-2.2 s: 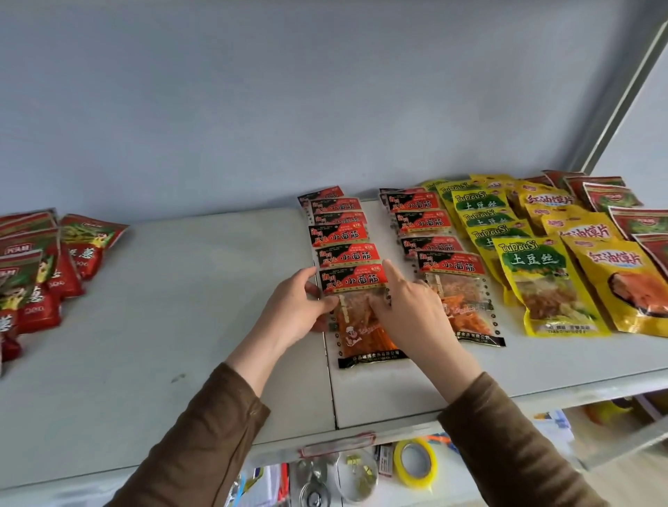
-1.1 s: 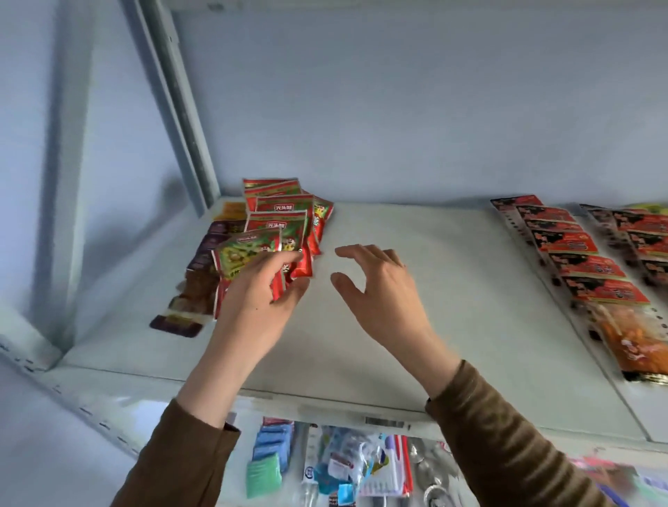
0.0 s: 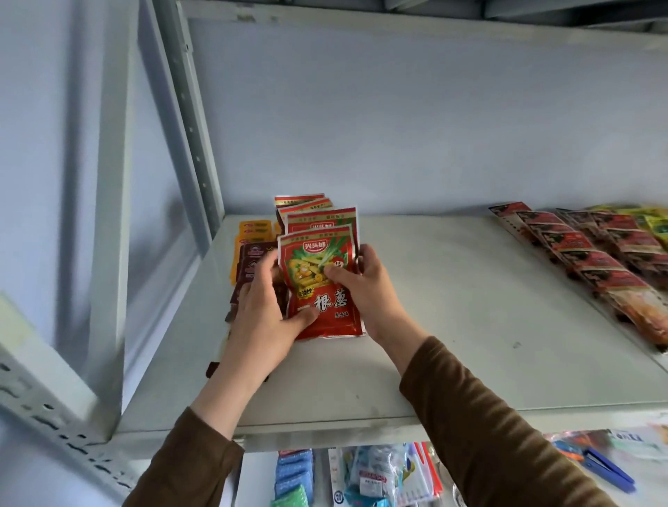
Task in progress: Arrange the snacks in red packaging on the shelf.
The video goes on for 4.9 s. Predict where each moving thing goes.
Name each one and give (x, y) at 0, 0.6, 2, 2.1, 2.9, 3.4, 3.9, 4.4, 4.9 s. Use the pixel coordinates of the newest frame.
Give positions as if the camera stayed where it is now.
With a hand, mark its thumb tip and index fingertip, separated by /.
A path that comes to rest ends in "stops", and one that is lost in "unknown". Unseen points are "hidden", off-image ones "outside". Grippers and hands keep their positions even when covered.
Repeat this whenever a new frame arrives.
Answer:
bunch of red snack packets: (319, 277) (285, 271) (515, 243) (518, 242) (509, 247) (504, 229) stops
pair of red snack packets: (302, 203) (302, 203) (302, 203) (302, 203) (302, 203) (302, 203) (320, 247) (292, 224) (278, 226)
left hand: (323, 305)/(278, 248) (295, 267)/(278, 250) (520, 245)/(514, 236) (519, 240)/(509, 240) (498, 225)/(468, 227) (420, 233)/(407, 220) (309, 233)/(308, 225) (305, 235)/(284, 217) (289, 236)/(266, 222)
right hand: (322, 267)/(338, 252) (346, 245)/(365, 238) (516, 230)/(514, 222) (517, 231)/(520, 221) (505, 222)/(509, 212) (425, 220)/(419, 206) (320, 267)/(351, 219) (324, 217)/(320, 217) (310, 241)/(338, 217)

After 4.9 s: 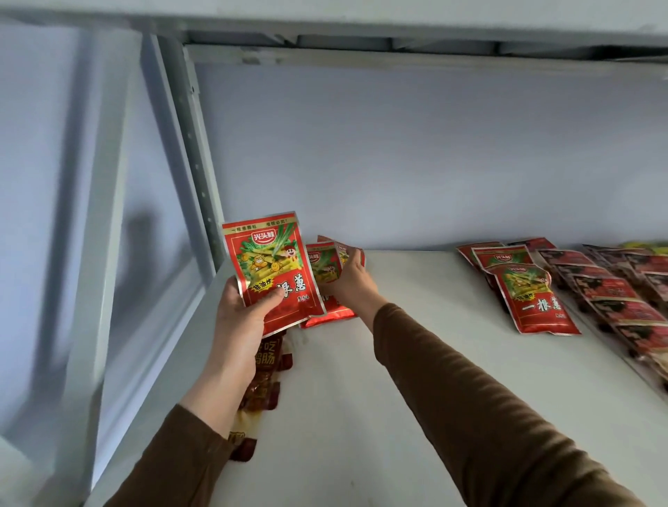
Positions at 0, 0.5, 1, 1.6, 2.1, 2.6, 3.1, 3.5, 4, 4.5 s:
pair of red snack packets: (273, 274) (320, 267) (407, 289) (566, 342) (550, 301) stops
single red snack packet: (344, 249) (344, 249) (344, 249) (344, 249) (344, 249) (338, 269) (351, 257) (433, 287) (599, 387) (596, 389)
left hand: (285, 284)/(262, 268) (314, 279)/(295, 270) (413, 302)/(389, 267) (559, 338)/(540, 328) (510, 313)/(485, 301) (335, 284)/(330, 278) (339, 271)/(315, 258) (428, 298)/(418, 277) (632, 401)/(561, 348) (612, 397)/(564, 358)
right hand: (311, 283)/(343, 256) (352, 227)/(337, 235) (423, 248)/(416, 249) (578, 320)/(585, 296) (557, 287)/(557, 258) (341, 269)/(367, 264) (357, 276)/(370, 256) (459, 288)/(458, 276) (634, 381)/(640, 343) (638, 387)/(635, 351)

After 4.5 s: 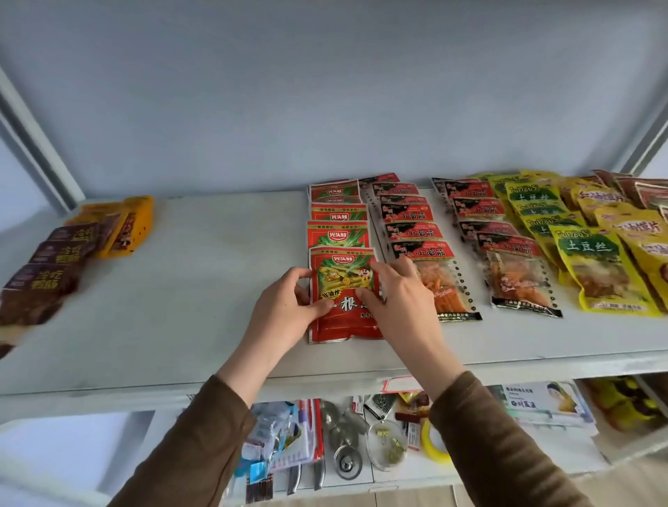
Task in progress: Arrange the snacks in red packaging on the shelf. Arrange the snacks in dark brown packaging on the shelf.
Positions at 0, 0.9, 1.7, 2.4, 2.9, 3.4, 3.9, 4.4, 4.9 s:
single red snack packet: (344, 295) (363, 287) stops
bunch of dark brown snack packets: (40, 282) (40, 282) (45, 284) (32, 266) outside (30, 238) (239, 219) (274, 208) (274, 208)
left hand: (334, 297)/(314, 270) (152, 292)/(149, 275) outside (26, 271)/outside outside (31, 220)/(35, 206) (238, 222)/(243, 209) (268, 205)/(268, 207) (210, 190)/(208, 180)
right hand: (356, 287)/(373, 260) (172, 275)/(175, 259) (25, 293)/(93, 239) (52, 261)/(65, 244) (3, 242)/(30, 228) (38, 231)/(55, 217) (251, 209)/(261, 203) (288, 205)/(301, 196) (212, 182)/(214, 166)

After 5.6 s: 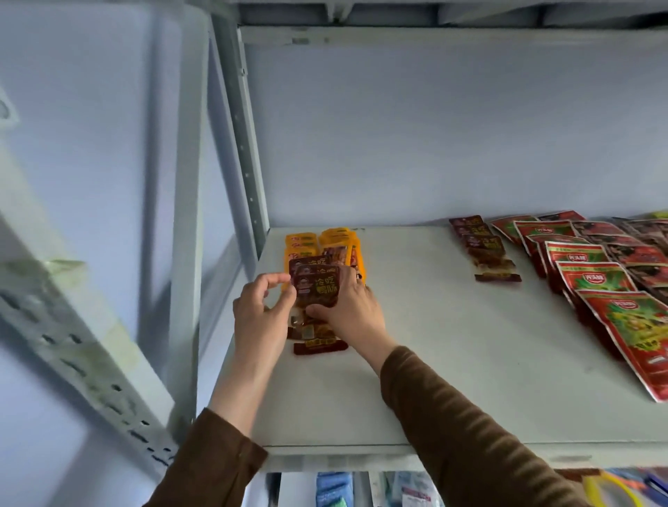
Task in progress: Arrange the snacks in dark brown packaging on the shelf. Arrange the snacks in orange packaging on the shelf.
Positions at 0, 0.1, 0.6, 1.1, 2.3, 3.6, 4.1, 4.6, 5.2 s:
bunch of dark brown snack packets: (316, 303) (320, 301) (295, 275) (263, 283) (516, 304) (516, 282) stops
bunch of orange snack packets: (340, 249) (340, 249) (340, 249) (340, 249) (340, 249) (343, 261) (358, 249) (392, 250) (399, 261)
left hand: (289, 285)/(291, 277) (292, 285)/(292, 278) (290, 265)/(285, 257) (262, 273)/(253, 265) (494, 289)/(477, 283) (323, 265)/(313, 256) (360, 230)/(362, 233) (400, 260)/(402, 236) (402, 244)/(397, 235)
right hand: (307, 305)/(345, 262) (314, 304)/(350, 258) (323, 267)/(329, 239) (314, 302)/(337, 267) (508, 277)/(524, 260) (336, 267)/(362, 259) (357, 265)/(359, 246) (396, 271)/(390, 245) (406, 264)/(397, 234)

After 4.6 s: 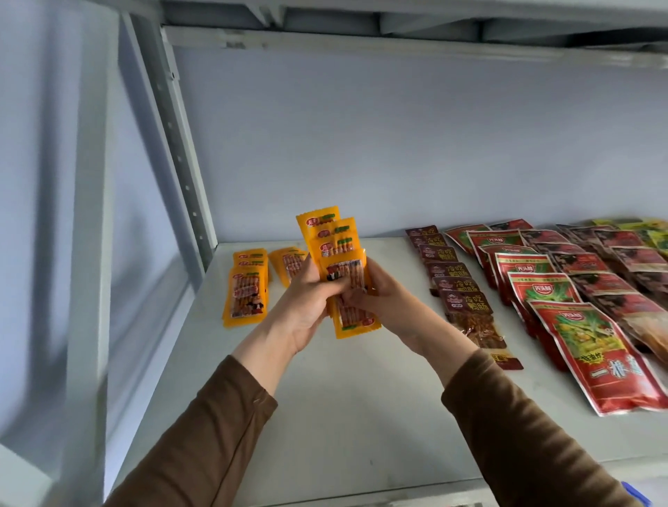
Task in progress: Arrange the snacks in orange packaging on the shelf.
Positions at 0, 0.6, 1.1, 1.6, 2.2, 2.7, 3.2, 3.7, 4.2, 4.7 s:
bunch of orange snack packets: (338, 272) (348, 282) (396, 265) (395, 268) (394, 266) stops
bunch of orange snack packets: (289, 264) (289, 264) (289, 264) (289, 264) (289, 264) (289, 264) (292, 267) (242, 262) (226, 267) (315, 283)
left hand: (349, 281)/(350, 255) (352, 262)/(347, 252) (388, 253)/(392, 247) (389, 255)/(377, 254) (380, 269)/(380, 270) (304, 261)/(304, 252) (260, 265)/(261, 260) (249, 252)/(257, 250) (235, 259)/(237, 256) (301, 253)/(309, 250)
right hand: (344, 294)/(338, 265) (355, 285)/(346, 252) (400, 260)/(404, 251) (402, 258)/(402, 255) (400, 263)/(402, 261) (321, 251)/(326, 242) (296, 270)/(316, 258) (295, 232)/(289, 224) (291, 279)/(304, 269) (321, 287)/(320, 252)

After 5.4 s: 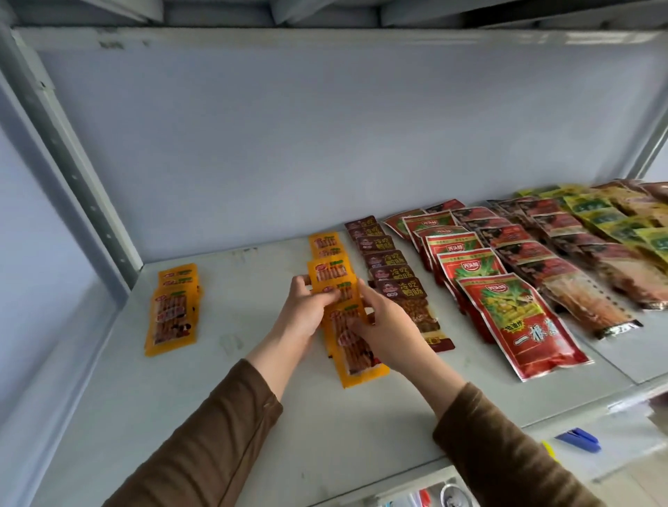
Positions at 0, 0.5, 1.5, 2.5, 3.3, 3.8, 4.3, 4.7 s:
bunch of orange snack packets: (347, 320) (352, 317) (313, 330) stops
bunch of orange snack packets: (173, 313) (173, 313) (173, 313) (184, 341) (180, 337) (261, 295) (285, 274) (291, 277)
left hand: (339, 294)/(325, 280) (341, 289)/(322, 281) (140, 296)/(136, 292) (160, 303)/(170, 301) (159, 336)/(149, 316) (260, 304)/(246, 270) (290, 267)/(273, 264) (291, 267)/(267, 266)
right hand: (351, 313)/(353, 273) (354, 306)/(357, 288) (183, 303)/(195, 280) (157, 345)/(159, 278) (203, 283)/(197, 284) (259, 263)/(247, 261) (294, 252)/(295, 238) (305, 249)/(302, 246)

